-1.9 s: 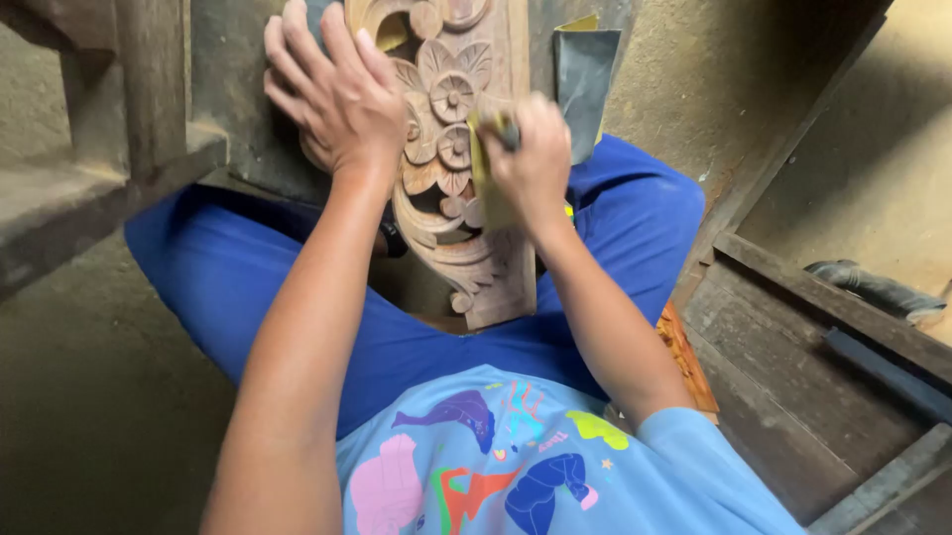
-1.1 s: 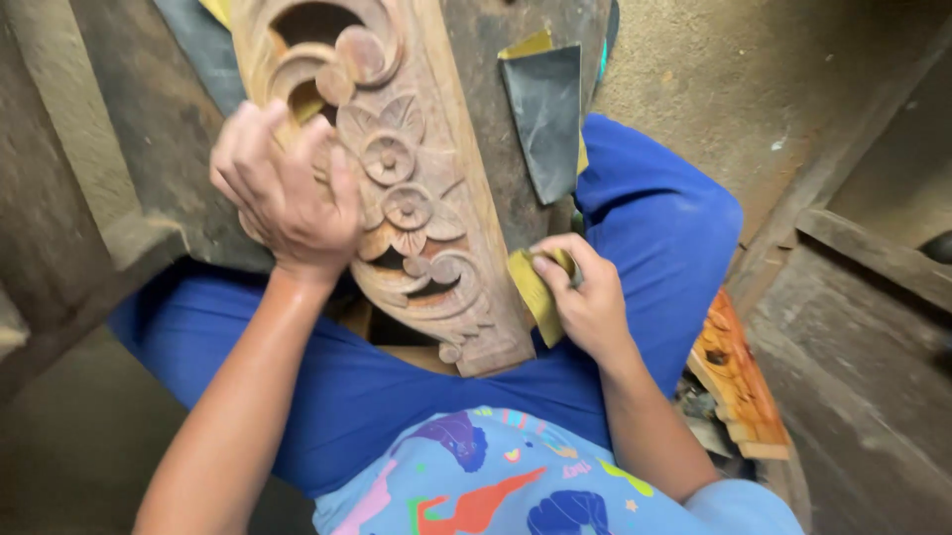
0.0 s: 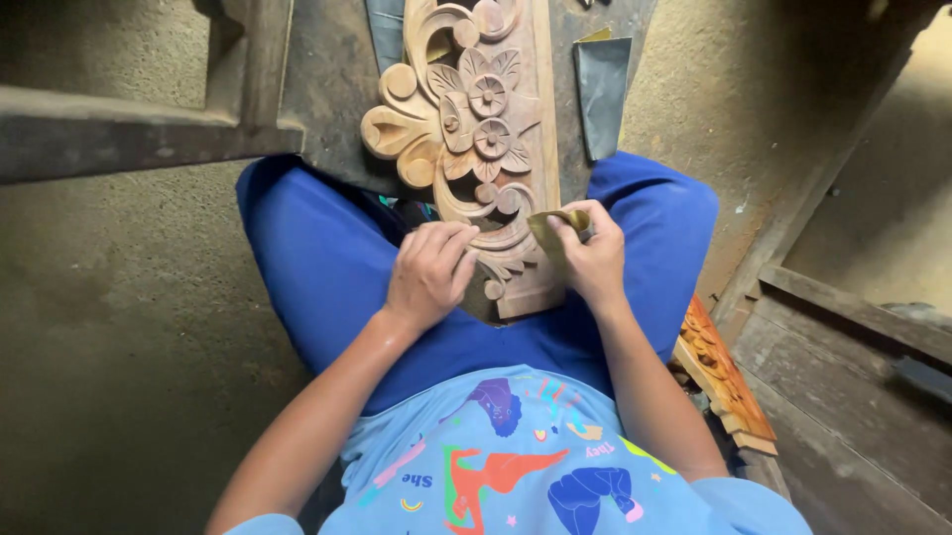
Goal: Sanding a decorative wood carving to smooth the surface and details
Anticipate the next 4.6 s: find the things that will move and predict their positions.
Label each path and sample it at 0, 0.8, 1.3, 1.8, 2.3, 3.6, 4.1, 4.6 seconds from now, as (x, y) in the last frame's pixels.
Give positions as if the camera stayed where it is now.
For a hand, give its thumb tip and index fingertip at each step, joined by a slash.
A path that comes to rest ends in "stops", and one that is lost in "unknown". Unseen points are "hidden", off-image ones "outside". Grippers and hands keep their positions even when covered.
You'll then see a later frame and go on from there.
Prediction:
carved wooden floral panel: (485, 101) (492, 114) (471, 94) (457, 98) (470, 117) (476, 83) (483, 75) (484, 108)
folded yellow sandpaper: (552, 235) (524, 292) (587, 304) (582, 302) (549, 268) outside stops
gray sandpaper with yellow backing: (601, 92) (601, 92) (601, 92) (601, 92) (601, 92) (601, 92) (569, 237) (552, 226)
left hand: (477, 251)/(478, 228) (478, 246)/(466, 221) (501, 288)/(488, 234) (484, 300)/(485, 252) (484, 281)/(479, 263) (425, 71)/(392, 35) (506, 163)/(503, 150) (426, 89)/(402, 85)
right hand: (551, 221)/(559, 212) (528, 268)/(532, 259) (597, 265)/(596, 264) (595, 265)/(597, 262) (548, 230)/(557, 224) (586, 37)/(622, 10) (557, 205)/(575, 196) (540, 219)/(546, 213)

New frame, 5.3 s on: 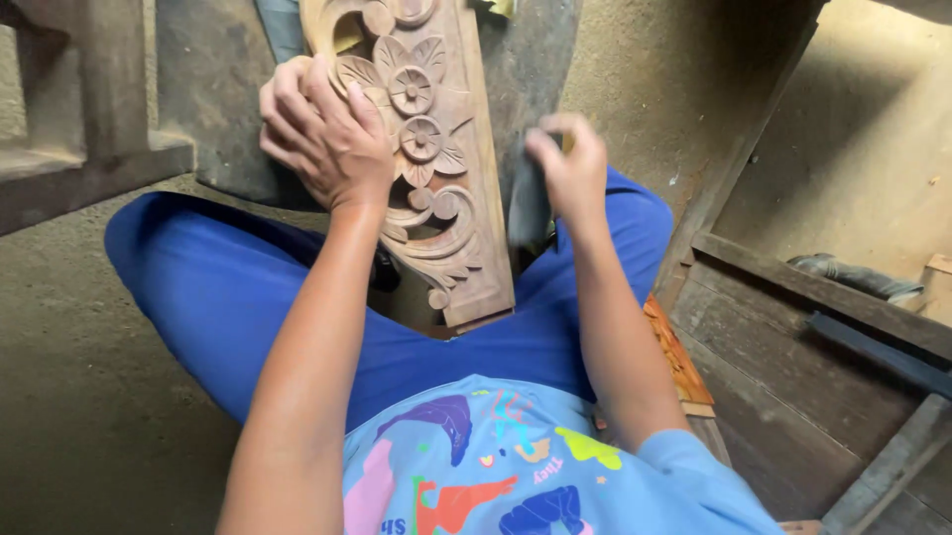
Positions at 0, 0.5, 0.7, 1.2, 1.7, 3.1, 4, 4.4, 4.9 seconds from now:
carved wooden floral panel: (411, 94) (407, 99) (403, 109) (413, 134) (411, 136) (407, 136) (410, 138) (408, 135) (400, 133)
gray sandpaper with yellow backing: (531, 201) (507, 120) stops
small reddish-brown sandpaper: hidden hidden (603, 16) (499, 242) (496, 253) (495, 260) (497, 296) (495, 288) (510, 317)
left hand: (354, 93)/(316, 62) (351, 83)/(318, 59) (350, 98)/(314, 72) (342, 117)/(316, 124) (344, 119)/(308, 117) (345, 119)/(304, 111) (343, 125)/(298, 112) (343, 121)/(307, 117) (336, 116)/(304, 118)

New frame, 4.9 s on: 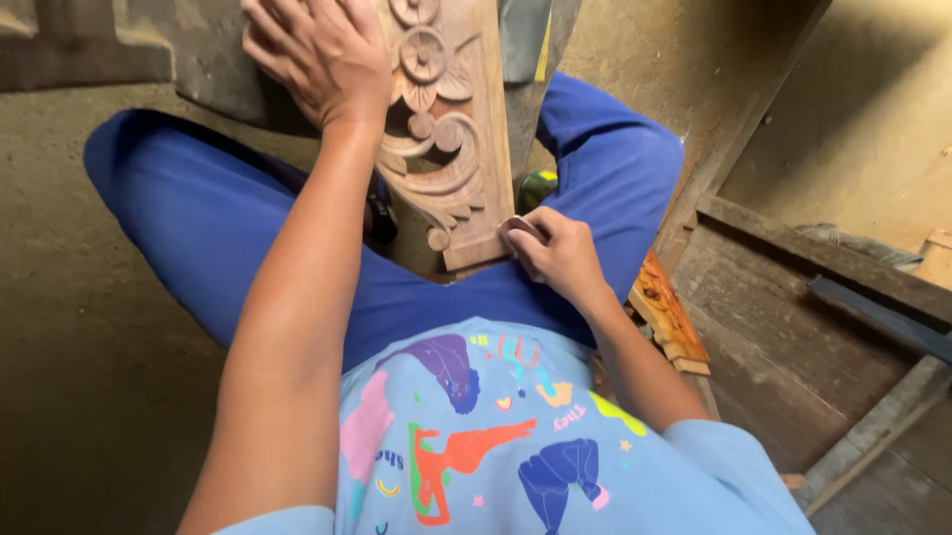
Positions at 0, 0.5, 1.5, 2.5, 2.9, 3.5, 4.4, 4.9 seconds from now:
carved wooden floral panel: (419, 30) (431, 1) outside (542, 67) (532, 69) (529, 63) stops
gray sandpaper with yellow backing: (522, 40) (522, 40) (555, 19) (517, 127) (499, 116) (495, 171) (493, 176) (484, 146)
small reddish-brown sandpaper: (521, 232) (486, 72) outside hidden hidden hidden hidden hidden
left hand: outside outside (387, 162)/(401, 203) (425, 95)/(376, 106) (409, 60)/(384, 49) (410, 59)/(389, 39) stops
right hand: (514, 230)/(520, 231) (482, 81)/(489, 70) outside/(586, 2) (497, 127)/(517, 128) (487, 114)/(500, 118) (486, 120)/(500, 123) (496, 121)/(510, 129) (484, 165)/(482, 127)

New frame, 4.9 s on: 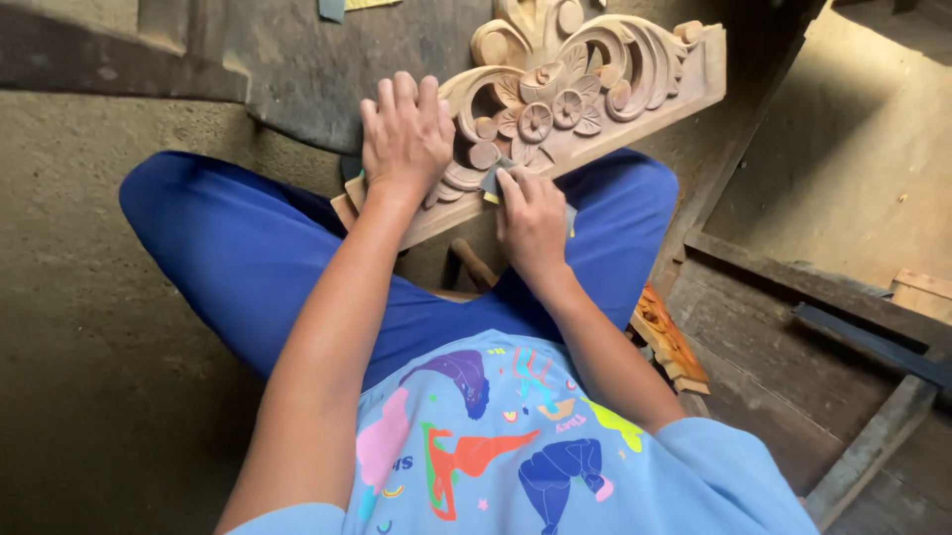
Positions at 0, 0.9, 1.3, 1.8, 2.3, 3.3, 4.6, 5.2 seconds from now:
carved wooden floral panel: (549, 110) (537, 117) (527, 114) (537, 122) (536, 117) (538, 120) (521, 140) (521, 140)
gray sandpaper with yellow backing: (501, 184) (494, 185) (486, 177) (491, 153) (488, 150) (491, 168) (557, 260) (538, 168)
left hand: (440, 106)/(426, 92) (487, 177)/(468, 184) (476, 168)/(461, 179) (457, 119)/(440, 110) (452, 116)/(435, 106) (453, 121)/(435, 110) outside/(617, 490) (376, 162)/(371, 132)
right hand: (502, 201)/(502, 168) (477, 214)/(492, 179) (479, 230)/(488, 172) (492, 199)/(504, 160) (485, 203)/(504, 153) (492, 214)/(506, 167) (556, 265)/(548, 237) (542, 175)/(543, 158)

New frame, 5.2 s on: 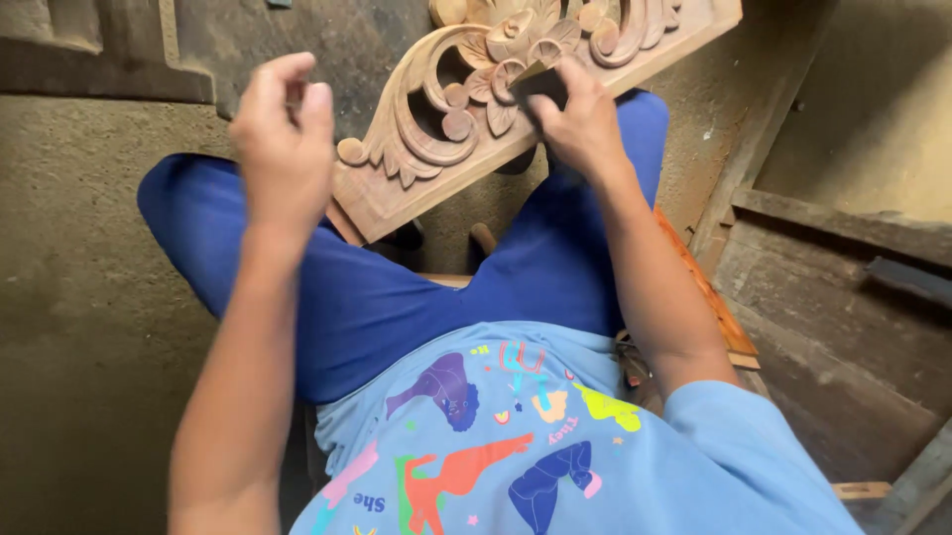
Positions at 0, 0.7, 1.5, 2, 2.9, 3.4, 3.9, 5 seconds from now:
carved wooden floral panel: (524, 62) (533, 33) (529, 34) (533, 38) (530, 44) (532, 34) (533, 32) (528, 40)
gray sandpaper with yellow backing: (538, 92) (495, 63) (472, 93) (486, 90) (490, 78) (491, 63) (486, 71) (484, 86)
left hand: (332, 93)/(322, 59) outside outside (398, 0)/outside (395, 3)/outside outside outside (391, 2)/outside
right hand: (543, 100)/(542, 80) (486, 71)/(491, 56) (484, 93)/(475, 63) (495, 86)/(489, 65) (491, 80)/(483, 73) (485, 70)/(498, 61) (483, 68)/(479, 58) (489, 86)/(479, 77)

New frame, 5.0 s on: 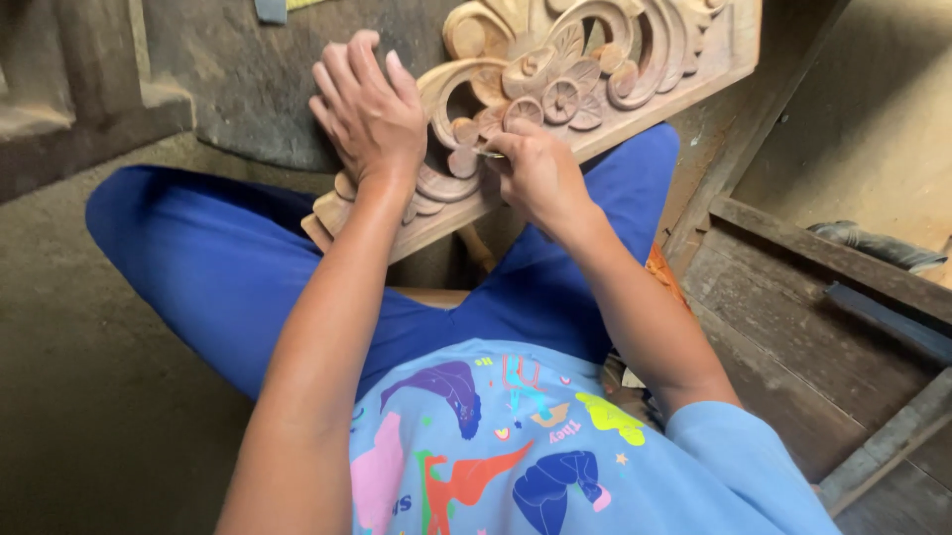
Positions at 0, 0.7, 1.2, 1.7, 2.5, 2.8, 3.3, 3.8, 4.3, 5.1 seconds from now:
gray sandpaper with yellow backing: (491, 158) (493, 147) (481, 95) (408, 5) stops
small reddish-brown sandpaper: hidden hidden outside outside (494, 146) (500, 152) (510, 152) (511, 203) (547, 216) (492, 172)
left hand: (391, 60)/(372, 39) (391, 53)/(374, 38) (397, 60)/(377, 40) (390, 51)/(371, 35) (389, 51)/(371, 36) (390, 52)/(371, 38) (387, 52)/(371, 41) (405, 72)/(396, 64) (501, 187)/(492, 159) (483, 171)/(475, 173)
right hand: (497, 163)/(487, 152) (491, 152)/(511, 148) outside outside (494, 151)/(496, 140) (493, 149)/(498, 141) (498, 156)/(506, 148) (507, 206)/(516, 206) (536, 217)/(542, 203) (480, 194)/(491, 156)

